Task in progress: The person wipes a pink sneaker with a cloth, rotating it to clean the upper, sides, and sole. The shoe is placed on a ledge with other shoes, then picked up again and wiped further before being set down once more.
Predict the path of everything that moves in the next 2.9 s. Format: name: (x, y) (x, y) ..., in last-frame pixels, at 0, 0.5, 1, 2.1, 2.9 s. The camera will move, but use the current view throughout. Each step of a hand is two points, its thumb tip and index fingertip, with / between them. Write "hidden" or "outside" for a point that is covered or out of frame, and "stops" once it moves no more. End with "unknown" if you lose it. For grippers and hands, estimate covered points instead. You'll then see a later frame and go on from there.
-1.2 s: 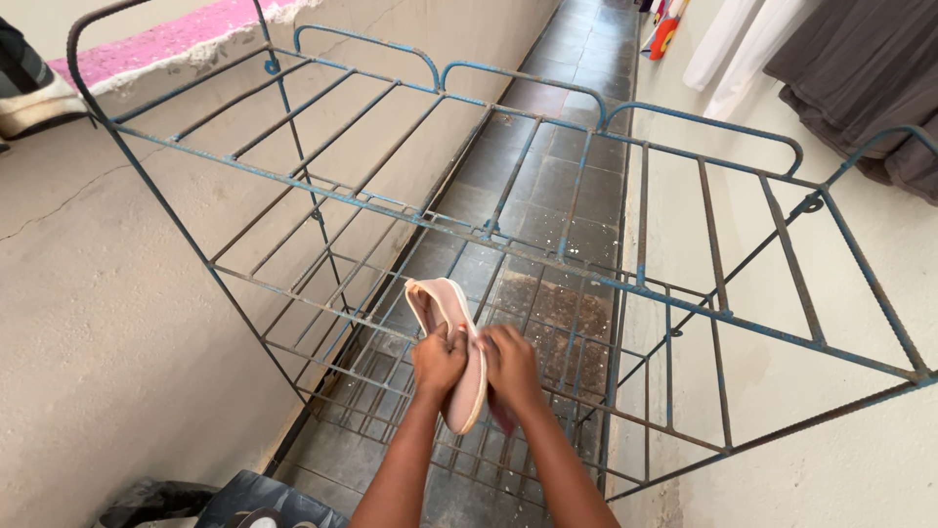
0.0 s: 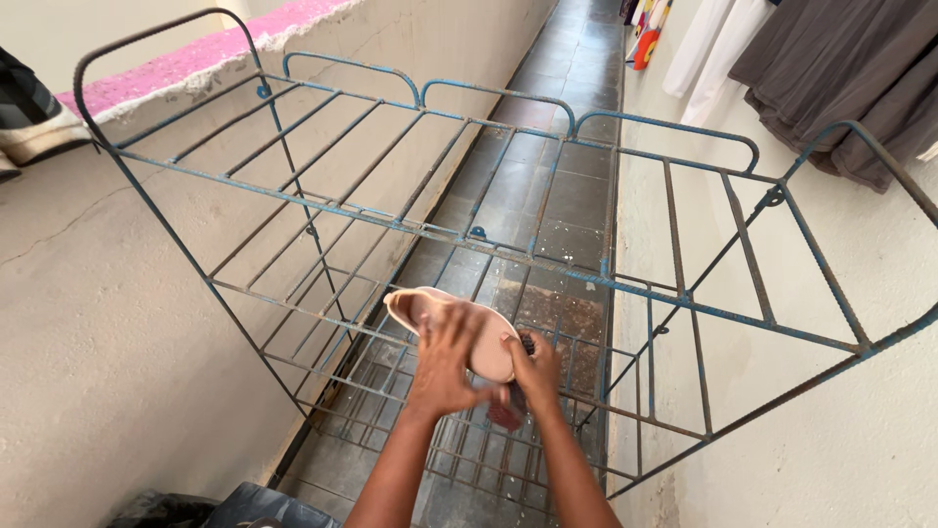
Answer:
pink sneaker: (457, 331) (446, 342) (448, 341) (453, 337) (439, 355)
dark maroon cloth: (509, 402) (509, 366) (503, 368) hidden (524, 410)
left hand: (500, 383)/(474, 304) (492, 387)/(491, 315) (491, 382)/(494, 317) (493, 379)/(502, 315) (506, 384)/(502, 309)
right hand: (508, 337)/(512, 337) (510, 354)/(508, 349) (504, 351)/(498, 347) (510, 338)/(504, 329) (528, 337)/(530, 339)

